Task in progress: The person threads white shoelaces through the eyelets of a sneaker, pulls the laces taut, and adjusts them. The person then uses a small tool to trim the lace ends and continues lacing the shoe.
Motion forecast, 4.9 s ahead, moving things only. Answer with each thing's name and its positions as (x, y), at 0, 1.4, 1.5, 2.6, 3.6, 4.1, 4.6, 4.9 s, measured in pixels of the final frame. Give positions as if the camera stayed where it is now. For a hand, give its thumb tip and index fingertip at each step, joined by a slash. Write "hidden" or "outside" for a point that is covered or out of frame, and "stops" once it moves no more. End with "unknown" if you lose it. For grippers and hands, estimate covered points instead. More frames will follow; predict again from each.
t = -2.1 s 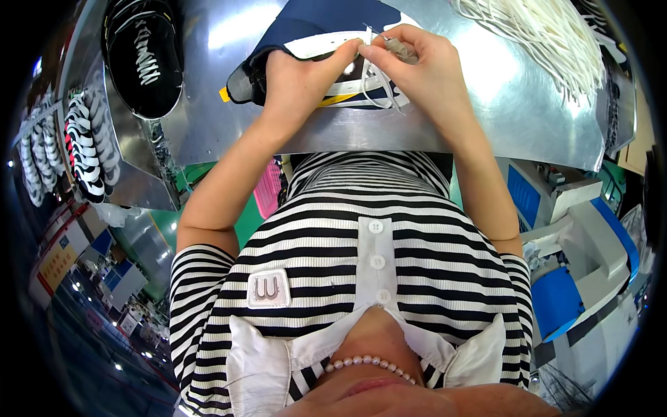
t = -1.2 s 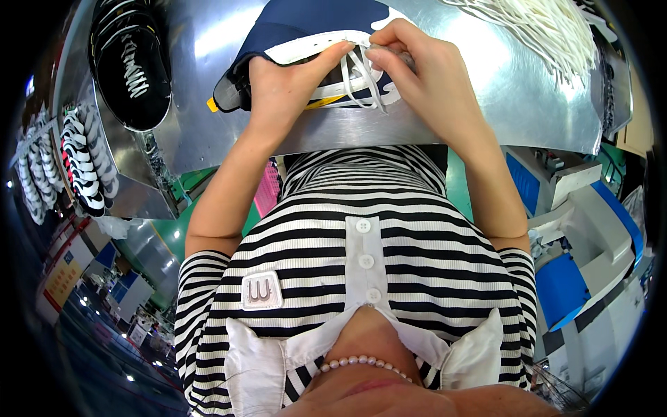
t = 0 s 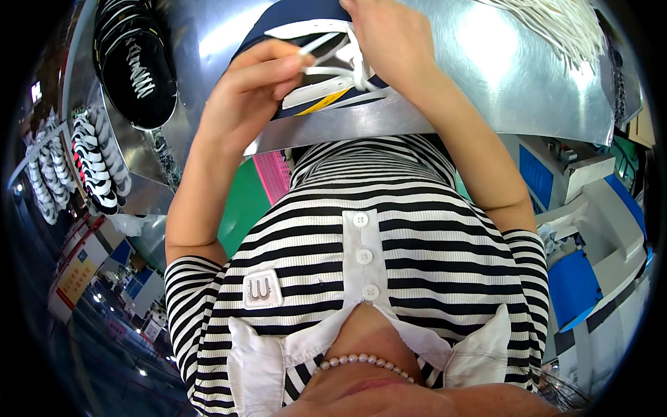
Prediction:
navy and white sneaker upper: (318, 57) (324, 45) (325, 46) (333, 57) (322, 68) (330, 65) (326, 59) (312, 12)
white shoelace: (339, 67) (350, 32) (349, 34) (360, 56) (359, 75) (371, 63) (362, 54) (330, 46)
small lacing hook tool: hidden hidden hidden hidden (366, 47) (419, 54) (413, 69) (427, 195)
left hand: (283, 60)/(302, 61) (348, 79)/(343, 66) (347, 79)/(343, 66) (350, 96)/(346, 84) (339, 59)/(319, 27) (341, 55)/(329, 18) (337, 97)/(328, 58) (330, 21)/(317, 10)
right hand: (349, 9)/(363, 10) (356, 70)/(369, 61) (355, 69)/(368, 60) outside (356, 52)/(362, 38) (389, 68)/(405, 57) (397, 71)/(404, 58) (417, 175)/(403, 171)

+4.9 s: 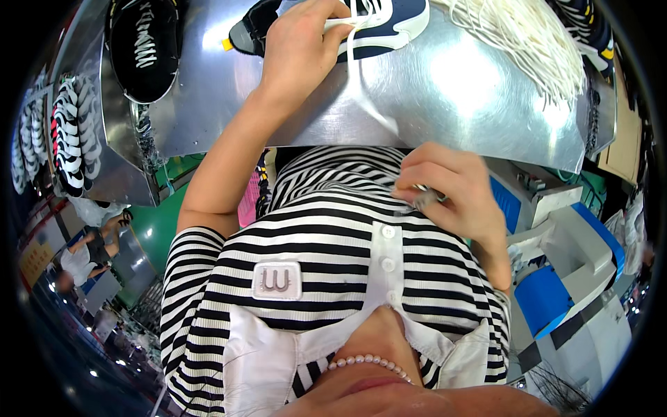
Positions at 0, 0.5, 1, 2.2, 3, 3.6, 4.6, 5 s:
navy and white sneaker upper: (339, 21) (345, 14) (381, 7) (352, 46) (360, 51) (348, 54) (364, 65) (343, 67)
white shoelace: (356, 52) (397, 27) (413, 29) (388, 40) (394, 52) (382, 80) (379, 75) (378, 73)
small lacing hook tool: (425, 197) (429, 61) (402, 79) (401, 77) (399, 84) (494, 96) (429, 51) (401, 36)
left hand: (353, 32)/(344, 20) (370, 55)/(373, 46) (382, 33)/(388, 17) (374, 62)/(360, 44) (377, 76)/(365, 57) (357, 85)/(361, 78) (364, 97)/(372, 81) (366, 58)/(347, 24)
right hand: (416, 179)/(406, 173) (392, 56)/(389, 57) (377, 94)/(372, 94) (400, 81)/(407, 77) (401, 86)/(407, 89) (448, 98)/(452, 83) unknown

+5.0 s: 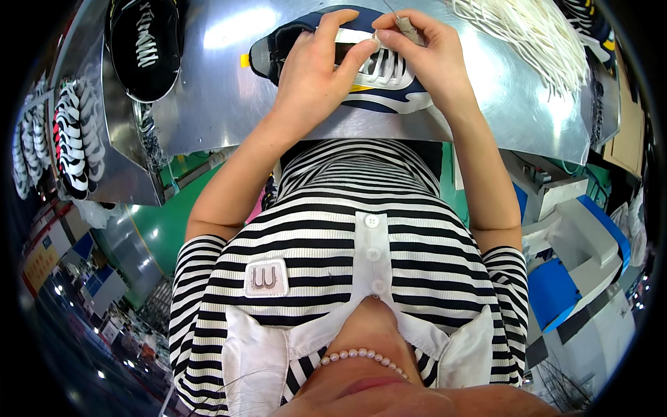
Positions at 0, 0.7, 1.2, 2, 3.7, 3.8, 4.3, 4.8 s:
navy and white sneaker upper: (349, 59) (347, 61) (353, 66) (349, 59) (355, 54) (356, 52) (358, 49) (352, 70)
white shoelace: (384, 65) (379, 66) (372, 74) (380, 61) (381, 53) (382, 52) (382, 44) (386, 72)
small lacing hook tool: (406, 28) (401, 56) (409, 53) (423, 48) (402, 77) (401, 77) hidden hidden
left hand: (372, 50)/(352, 17) (374, 55)/(359, 23) (366, 53)/(361, 27) (362, 60)/(361, 28) (363, 75)/(354, 56) (363, 75)/(354, 55) (366, 88)/(370, 67) (351, 104)/(352, 82)
right hand: (382, 35)/(379, 30) (395, 57)/(401, 54) (380, 46)/(388, 30) (397, 50)/(398, 37) (381, 70)/(389, 61) (386, 81)/(395, 72) (374, 75)/(384, 73) (419, 46)/(423, 36)

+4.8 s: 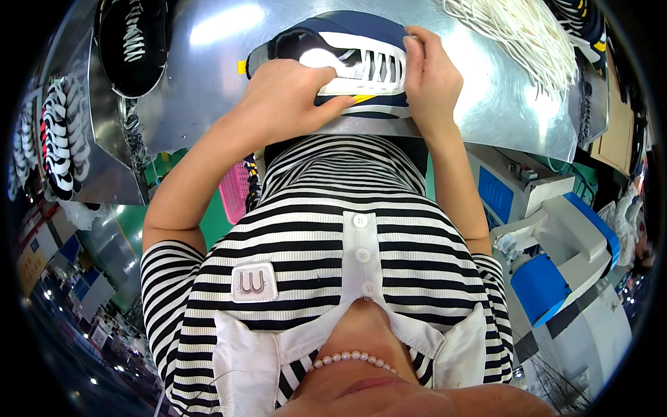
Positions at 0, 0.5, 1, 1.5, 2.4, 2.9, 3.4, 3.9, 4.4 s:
navy and white sneaker upper: (339, 65) (294, 65) (131, 75) (128, 34) (122, 22) stops
white shoelace: (373, 67) (328, 47) (132, 79) (130, 32) (121, 20) stops
left hand: (336, 100)/(338, 77) (258, 101)/(271, 81) (167, 7)/(140, 27) outside unknown
right hand: (406, 42)/(410, 32) (373, 33)/(366, 24) (383, 40)/(370, 40) (385, 58)/(379, 58) (601, 37)/(604, 48) unknown

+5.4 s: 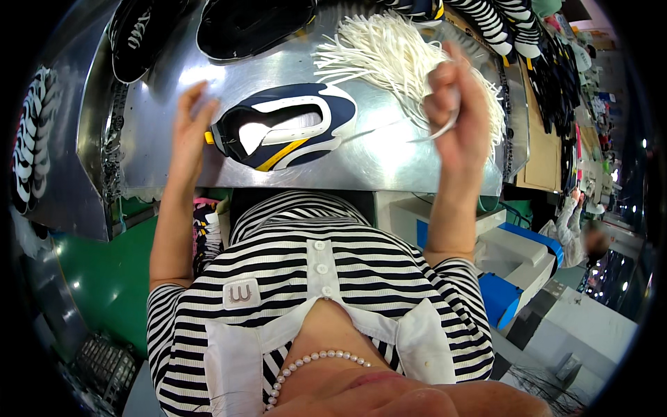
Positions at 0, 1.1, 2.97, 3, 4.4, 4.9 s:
small lacing hook tool: hidden (346, 96) (353, 120) (353, 122) (345, 134) (410, 116)
navy and white sneaker upper: (283, 127) (275, 127) (301, 111) (302, 111) (296, 140) (294, 116)
white shoelace: (443, 127) (338, 145) (341, 149) (341, 148) (333, 160) (326, 151)
left hand: (214, 99)/(221, 87) (272, 150)/(263, 124) (320, 108)/(324, 112) (320, 108)/(324, 114) (330, 136)/(331, 126) (308, 103)/(318, 117)
right hand: (462, 66)/(440, 53) (329, 104)/(327, 84) (331, 121)/(349, 111) (332, 124)/(348, 112) (343, 138)/(345, 131) (376, 116)/(384, 99)

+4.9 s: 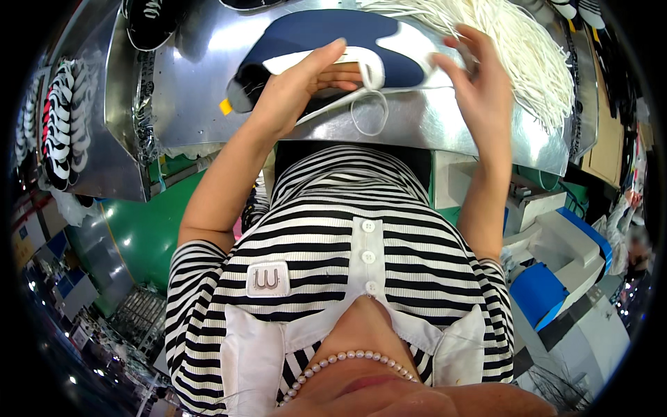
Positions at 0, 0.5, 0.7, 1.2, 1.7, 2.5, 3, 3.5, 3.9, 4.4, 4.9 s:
small lacing hook tool: (469, 60) (444, 54) (418, 62) (452, 174) (412, 50) (395, 84) (427, 82) (455, 82) (442, 60) (433, 58) (433, 65)
navy and white sneaker upper: (328, 60) (322, 34) (337, 21) (360, 47) (350, 73) (345, 74) (349, 77) (354, 68) (339, 67) (342, 71) (346, 75)
white shoelace: (369, 99) (388, 77) (396, 69) (415, 117) (394, 70) (380, 66) (388, 75) (391, 117) (377, 115) stops
left hand: (340, 43)/(357, 61) (338, 69)/(338, 52) (349, 56)/(351, 39) (341, 54)/(340, 34) (375, 73)/(365, 63) (374, 74)/(368, 66) (359, 88)/(363, 73) (359, 105)/(372, 98) (368, 86)/(359, 97) (372, 91)/(370, 92) (361, 77)/(362, 69)
right hand: (427, 58)/(436, 40) (413, 43)/(417, 42) (388, 58)/(389, 60) (426, 166)/(424, 160) (383, 46)/(383, 43) (396, 88)/(402, 87) (398, 93)/(392, 91) (461, 63)/(448, 58) (412, 54)/(429, 42) (399, 54)/(417, 47) (405, 58)/(414, 56)

